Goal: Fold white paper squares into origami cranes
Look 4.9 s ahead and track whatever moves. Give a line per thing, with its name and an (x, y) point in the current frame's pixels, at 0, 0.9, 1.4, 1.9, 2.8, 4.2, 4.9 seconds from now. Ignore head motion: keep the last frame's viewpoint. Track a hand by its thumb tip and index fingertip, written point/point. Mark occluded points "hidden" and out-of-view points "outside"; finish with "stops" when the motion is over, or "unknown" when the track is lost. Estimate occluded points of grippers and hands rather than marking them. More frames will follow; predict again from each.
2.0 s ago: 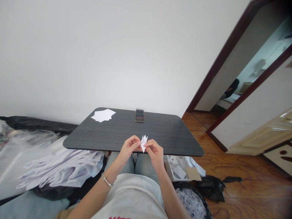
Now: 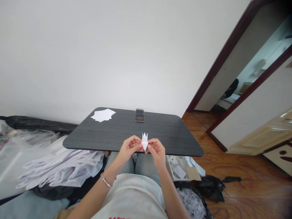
right hand: (148, 145)/(148, 144) (145, 146)/(145, 145) (145, 148)/(145, 149) (146, 148)/(145, 149) (145, 145)/(144, 144) stops

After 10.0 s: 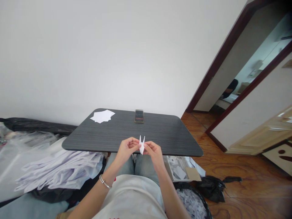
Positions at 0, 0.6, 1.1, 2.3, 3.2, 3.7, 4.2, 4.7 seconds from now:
left hand: (142, 146)/(140, 144) (143, 147)/(141, 146) (143, 147)/(141, 145) (142, 145)/(141, 144) (146, 148)/(143, 152) (146, 148)/(141, 153) stops
right hand: (144, 144)/(143, 145) (142, 147)/(143, 147) (143, 146)/(143, 146) (144, 145)/(142, 145) (151, 141)/(153, 148) (150, 141)/(153, 149) (151, 142)/(155, 150) (153, 141)/(156, 150)

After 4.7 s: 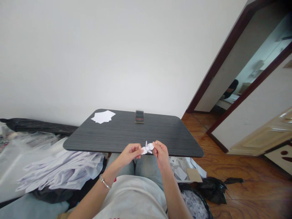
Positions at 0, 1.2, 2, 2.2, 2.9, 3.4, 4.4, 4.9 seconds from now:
white origami paper crane: (147, 148) (143, 152) (141, 150) (141, 150) (142, 151) stops
left hand: (146, 151)/(140, 155) (145, 150)/(144, 150) (142, 146)/(142, 150) (142, 146)/(141, 150) (142, 146)/(142, 150) stops
right hand: (153, 142)/(157, 150) (146, 145)/(150, 153) (147, 148)/(144, 147) (146, 149)/(145, 146) (147, 150)/(146, 150) (149, 152)/(146, 151) stops

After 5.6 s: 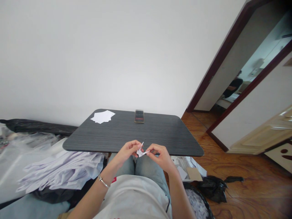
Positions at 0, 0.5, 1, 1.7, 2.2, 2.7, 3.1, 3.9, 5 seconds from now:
white origami paper crane: (141, 152) (143, 148) (143, 145) (144, 147) (144, 148) (144, 147) (144, 147) (142, 146) (141, 153)
left hand: (142, 145)/(143, 148) (144, 150)/(147, 142) (143, 148)/(145, 147) (143, 149)/(144, 150) (143, 149)/(144, 150) (142, 148)/(144, 149) (143, 149)/(144, 149) (141, 148)/(143, 146) (145, 153)/(146, 151)
right hand: (148, 153)/(146, 155) (148, 149)/(147, 150) (147, 148)/(146, 149) (147, 148)/(145, 150) (147, 146)/(146, 149) (147, 147)/(145, 145) (148, 148)/(146, 149) (149, 147)/(146, 148) (150, 151)/(145, 150)

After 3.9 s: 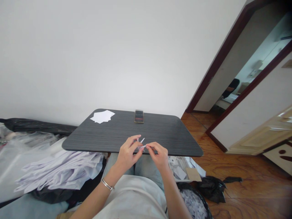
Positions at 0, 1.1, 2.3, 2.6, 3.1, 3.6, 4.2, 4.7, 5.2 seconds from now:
white origami paper crane: (141, 146) (141, 153) (141, 152) (140, 150) (141, 149) (140, 149) (139, 149) (140, 147) (139, 150)
left hand: (141, 148)/(143, 146) (145, 153)/(145, 151) (145, 151)/(147, 152) (142, 151)/(147, 151) (142, 152)/(146, 151) (142, 151)/(146, 152) (141, 149)/(145, 150) (142, 150)/(146, 148) (143, 147)/(143, 148)
right hand: (149, 147)/(146, 148) (149, 151)/(144, 150) (154, 147)/(149, 150) (148, 150)/(147, 154) (148, 150)/(148, 153) (149, 151)/(149, 154) (149, 147)/(147, 153) (146, 148)/(146, 152) (149, 148)/(146, 149)

